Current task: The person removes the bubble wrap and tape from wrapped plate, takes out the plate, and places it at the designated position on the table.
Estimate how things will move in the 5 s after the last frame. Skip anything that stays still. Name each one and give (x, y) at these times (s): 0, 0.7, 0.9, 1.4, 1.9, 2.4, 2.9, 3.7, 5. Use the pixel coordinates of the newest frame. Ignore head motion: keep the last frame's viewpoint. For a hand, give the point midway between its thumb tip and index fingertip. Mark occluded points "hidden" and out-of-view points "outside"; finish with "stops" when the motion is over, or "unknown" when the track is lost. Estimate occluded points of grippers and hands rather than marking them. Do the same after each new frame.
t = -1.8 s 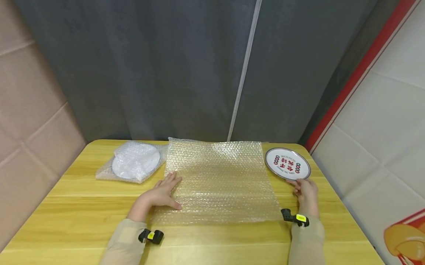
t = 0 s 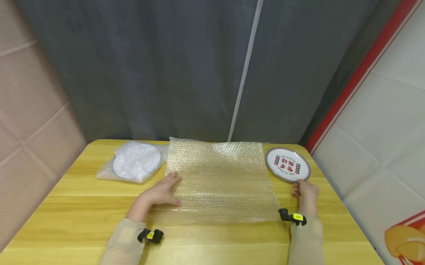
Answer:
left hand: (179, 191) (176, 184) (175, 181) (166, 172) (159, 167) (148, 164) (133, 163) (114, 162) (105, 154)
right hand: (300, 184) (305, 176) (304, 173) (295, 164) (276, 158) (259, 158) (237, 154) (204, 149) (164, 160)

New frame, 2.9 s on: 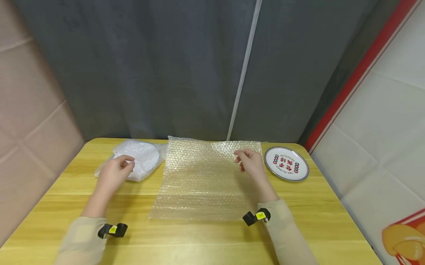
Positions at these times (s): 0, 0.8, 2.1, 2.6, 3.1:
left hand: (131, 162) (113, 161) (103, 153) stops
right hand: (236, 154) (203, 148) (162, 159) (155, 165) (150, 168)

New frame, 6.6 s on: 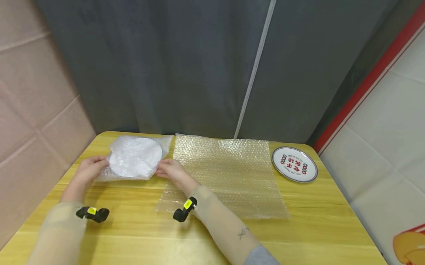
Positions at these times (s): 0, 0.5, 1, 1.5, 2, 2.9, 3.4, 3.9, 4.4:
bubble-wrapped plate: (135, 158) (141, 156) (147, 155) (154, 154) (159, 153) (172, 152) (181, 152) (193, 154) (204, 152)
left hand: (105, 159) (112, 157) (119, 156) (124, 155) (129, 155) (143, 154) (153, 154) (165, 156) (176, 154)
right hand: (156, 164) (161, 163) (168, 164) (175, 164) (180, 163) (195, 160) (205, 161) (216, 163) (227, 161)

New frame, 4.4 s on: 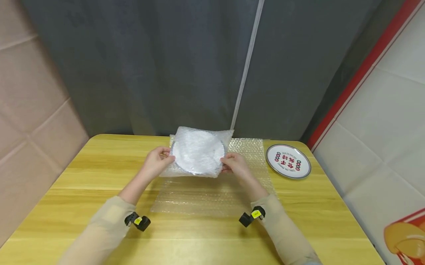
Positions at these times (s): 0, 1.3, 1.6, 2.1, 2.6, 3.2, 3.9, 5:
bubble-wrapped plate: (198, 152) (215, 160) (216, 161) (216, 165) stops
left hand: (171, 155) (191, 163) (192, 164) (194, 167) stops
right hand: (222, 161) (237, 170) (238, 171) (237, 175) (235, 175) (236, 176) (236, 177) (215, 167)

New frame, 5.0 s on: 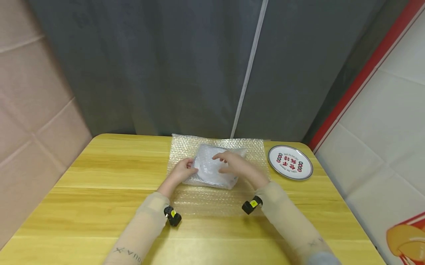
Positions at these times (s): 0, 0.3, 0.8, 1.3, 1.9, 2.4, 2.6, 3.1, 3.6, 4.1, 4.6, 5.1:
right hand: (215, 166) (207, 174) (207, 176) (207, 176) (205, 175) (207, 175) (209, 176) (208, 174) (210, 175) (214, 179) stops

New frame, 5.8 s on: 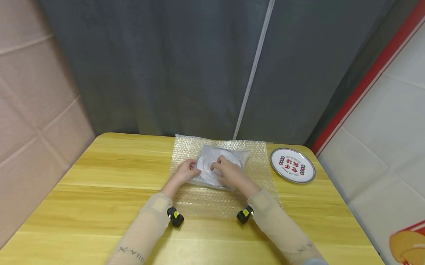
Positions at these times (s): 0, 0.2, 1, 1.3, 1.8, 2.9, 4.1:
right hand: (214, 175) (212, 169) (221, 160) (226, 160) (232, 161) (235, 147) (236, 147)

